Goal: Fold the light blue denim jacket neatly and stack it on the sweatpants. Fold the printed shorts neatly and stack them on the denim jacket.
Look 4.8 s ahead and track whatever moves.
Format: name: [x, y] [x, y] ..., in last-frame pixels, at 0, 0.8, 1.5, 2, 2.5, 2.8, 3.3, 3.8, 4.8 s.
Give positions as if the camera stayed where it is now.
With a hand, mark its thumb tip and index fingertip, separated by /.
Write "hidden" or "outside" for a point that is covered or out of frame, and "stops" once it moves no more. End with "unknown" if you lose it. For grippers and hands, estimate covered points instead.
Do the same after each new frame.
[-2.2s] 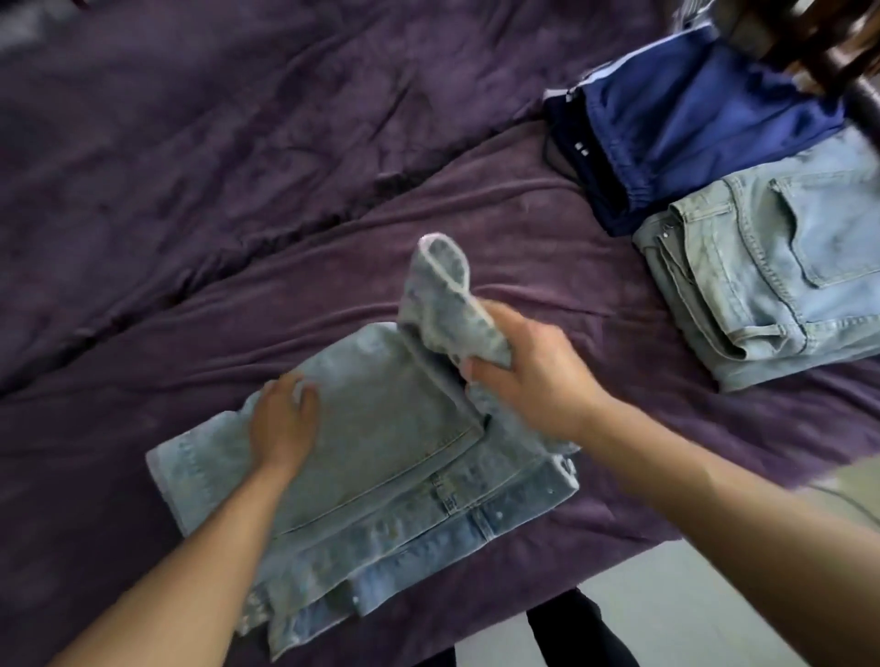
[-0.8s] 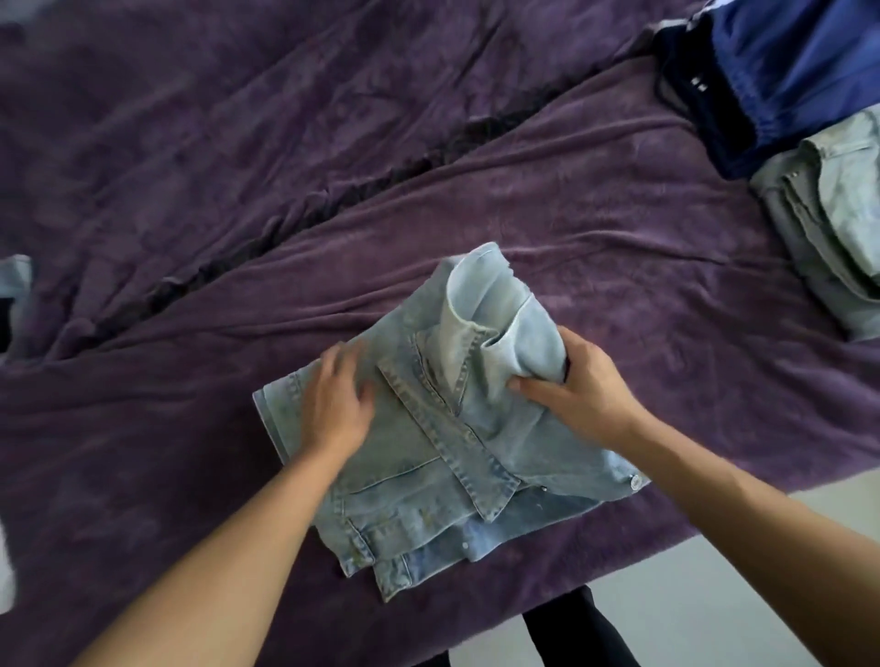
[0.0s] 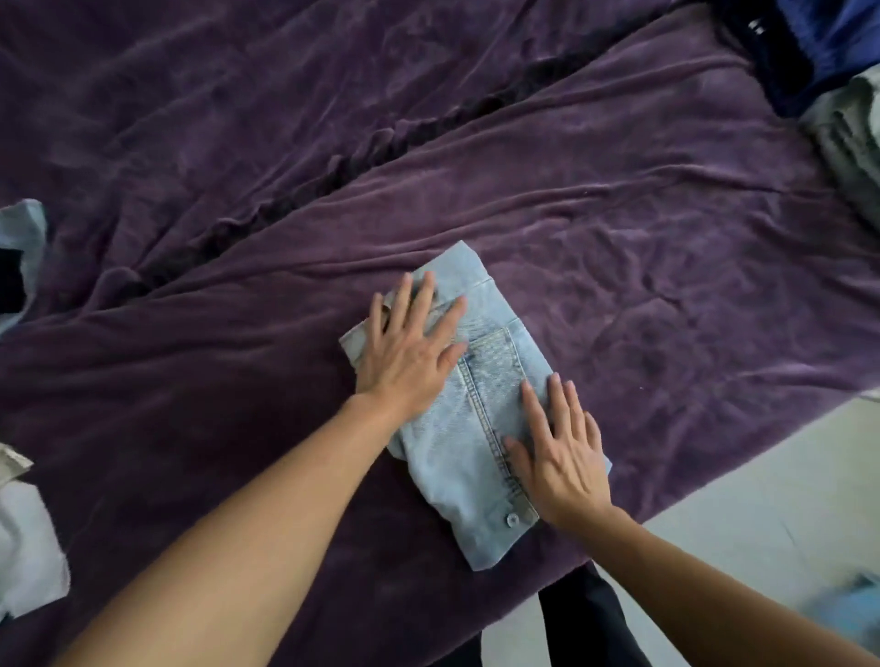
light blue denim jacket: [467, 406] [467, 433] outside outside outside outside outside outside outside
left hand: [459, 342]/[457, 293] [460, 377]/[471, 334] outside outside outside outside outside outside outside
right hand: [509, 433]/[531, 381] [522, 447]/[560, 450] outside outside outside outside outside outside outside/[514, 611]

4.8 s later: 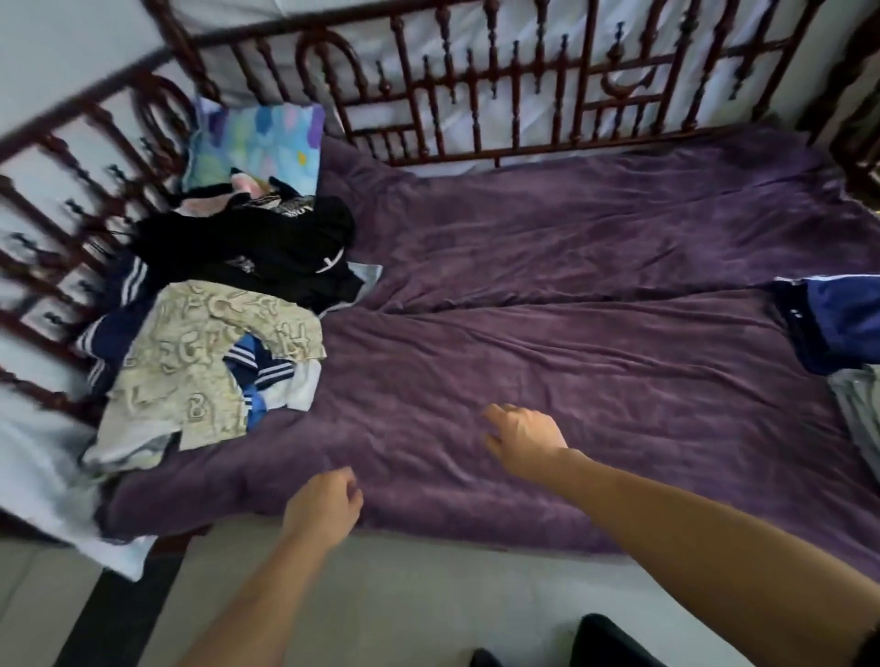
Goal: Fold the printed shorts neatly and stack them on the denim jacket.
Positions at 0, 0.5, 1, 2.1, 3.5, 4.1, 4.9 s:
beige letter-printed shorts: [199, 355] [199, 355] [196, 340] [268, 316] [621, 391] [611, 427] [608, 398]
left hand: [359, 484]/[355, 481] [251, 387]/[250, 385] [182, 362]/[178, 359] [218, 259]/[219, 269] [648, 280]/[636, 286] [582, 423]/[549, 403] [554, 268]/[553, 269]
right hand: [485, 432]/[489, 416] [360, 365]/[365, 348] [276, 353]/[283, 340] [325, 285]/[328, 282] [812, 397]/[797, 400] [656, 389]/[662, 370] [649, 401]/[647, 408]

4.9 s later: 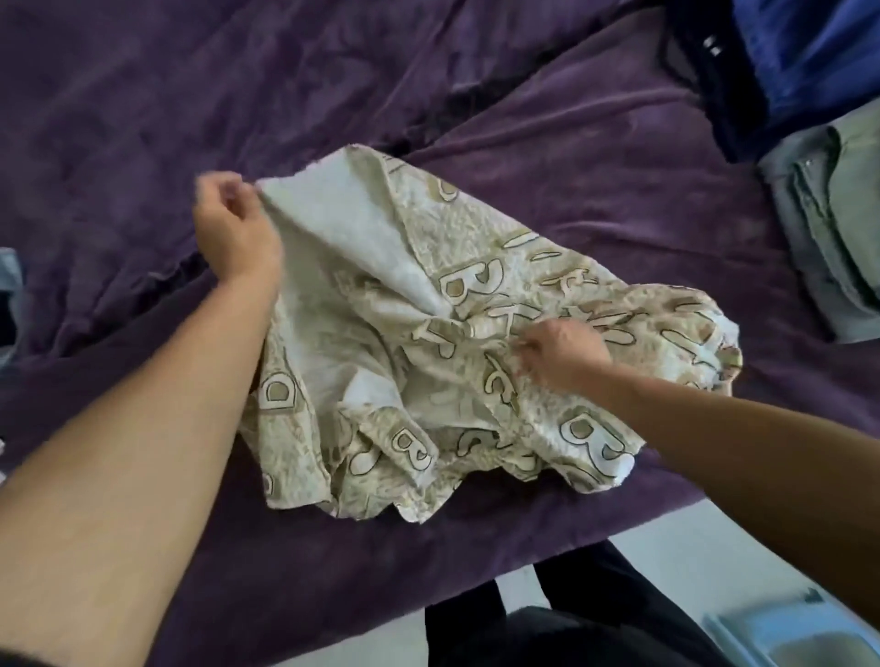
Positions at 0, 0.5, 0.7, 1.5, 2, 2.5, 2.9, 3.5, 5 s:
beige letter-printed shorts: [461, 351] [462, 354] [465, 357] [431, 354] [443, 350] [464, 357] [428, 451] hidden [395, 378]
left hand: [239, 188]/[242, 183] [393, 445]/[392, 429] [292, 408]/[297, 403] [294, 373]/[304, 348] [394, 442]/[449, 401] [413, 389]/[429, 389] [77, 340]/[130, 339] unknown
right hand: [517, 341]/[517, 348] [547, 305]/[550, 263] [465, 485]/[442, 426] [446, 409]/[462, 373] [507, 466]/[509, 495] [625, 378]/[650, 358] [615, 331]/[635, 319] unknown

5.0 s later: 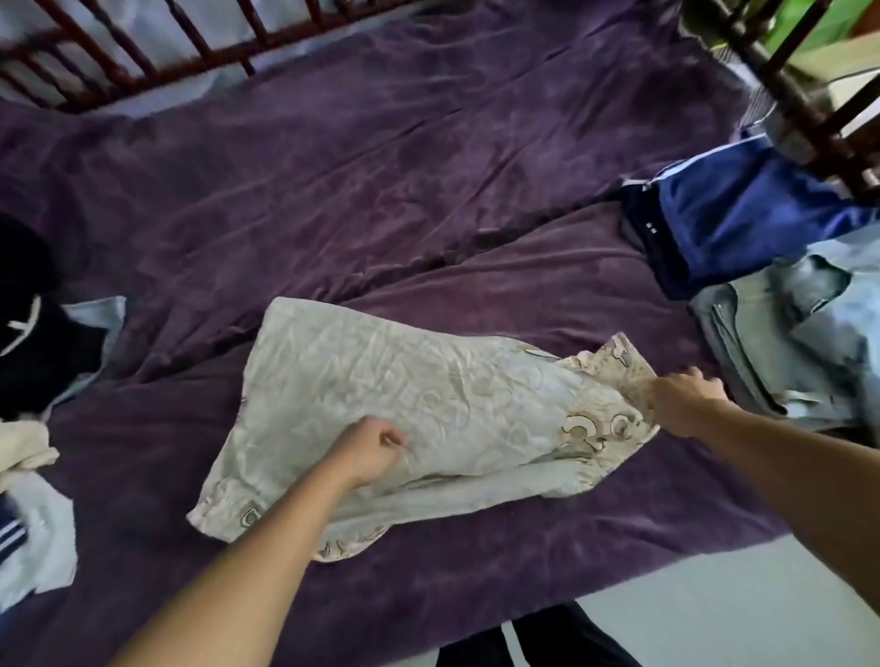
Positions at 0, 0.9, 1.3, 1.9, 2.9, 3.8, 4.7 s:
beige letter-printed shorts: [419, 419] [449, 374] [450, 378] [499, 378] [490, 416] [496, 448] [496, 475]
left hand: [401, 450]/[404, 447] [402, 263]/[397, 249] [435, 510]/[424, 484] [417, 500]/[418, 494] [353, 429]/[343, 419] [371, 383]/[376, 336] [368, 470]/[394, 417]
right hand: [662, 403]/[662, 398] [594, 255]/[600, 240] [535, 436]/[549, 452] [681, 423]/[689, 402] [562, 366]/[558, 361] [630, 450]/[621, 440] [522, 445]/[515, 397]

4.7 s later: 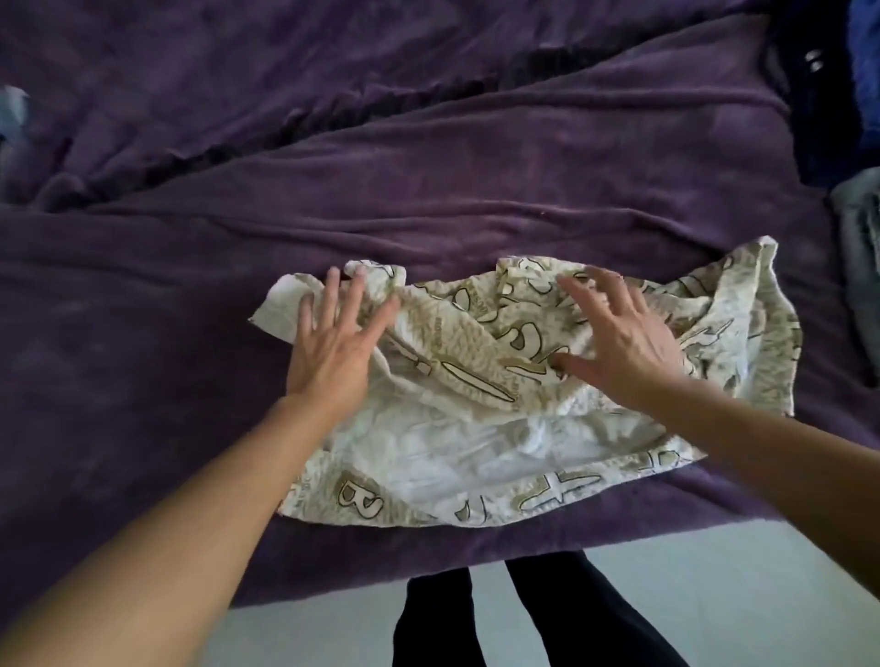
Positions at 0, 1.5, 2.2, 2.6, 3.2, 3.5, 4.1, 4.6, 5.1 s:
beige letter-printed shorts: [516, 392] [504, 379] [555, 360] [528, 393] [508, 416] [512, 394] [569, 406] [522, 395] [497, 380]
left hand: [344, 363]/[385, 299] [389, 314]/[371, 277] [485, 187]/[524, 225] [294, 261]/[310, 251] [344, 489]/[341, 460] [457, 464]/[439, 411] [364, 362]/[372, 350] [313, 269]/[315, 267] [354, 226]/[317, 230]
right hand: [558, 357]/[560, 291] [556, 241]/[548, 231] [617, 208]/[604, 242] [592, 337]/[587, 294] [676, 427]/[667, 419] [682, 307]/[698, 317] [672, 292]/[688, 245] [616, 236]/[610, 230] [482, 276]/[501, 249]

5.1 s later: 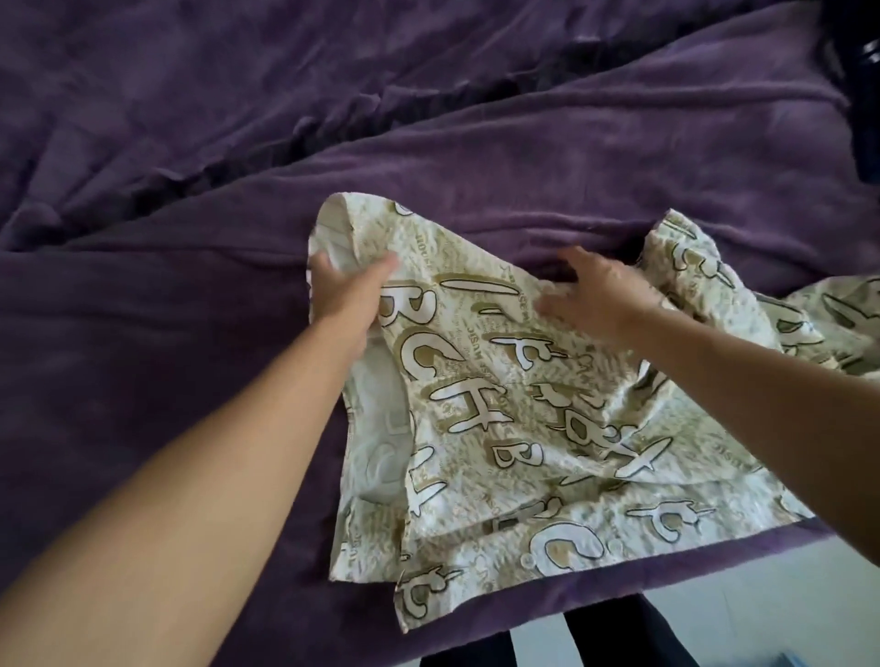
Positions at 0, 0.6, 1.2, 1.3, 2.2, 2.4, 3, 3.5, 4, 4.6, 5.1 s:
beige letter-printed shorts: [564, 413] [565, 391] [604, 405] [603, 427] [647, 415] [615, 423] [552, 452] [523, 441] [530, 467] [403, 499] [390, 489]
left hand: [393, 251]/[343, 255] [408, 269]/[395, 197] [372, 321]/[387, 307] [401, 424]/[412, 406] [659, 382]/[715, 336] [663, 414]/[698, 362] [381, 423]/[370, 393] [567, 443]/[566, 390] [402, 388]/[400, 366] [317, 415]/[311, 374] [230, 436]/[232, 430]
right hand: [537, 299]/[551, 266] [582, 295]/[590, 233] [622, 274]/[617, 255] [649, 363]/[628, 340] [844, 341]/outside [807, 369]/[827, 345] [601, 498]/[567, 449] [653, 468]/[653, 403] [645, 409]/[660, 381] [397, 544]/[398, 502] [447, 473]/[498, 412]

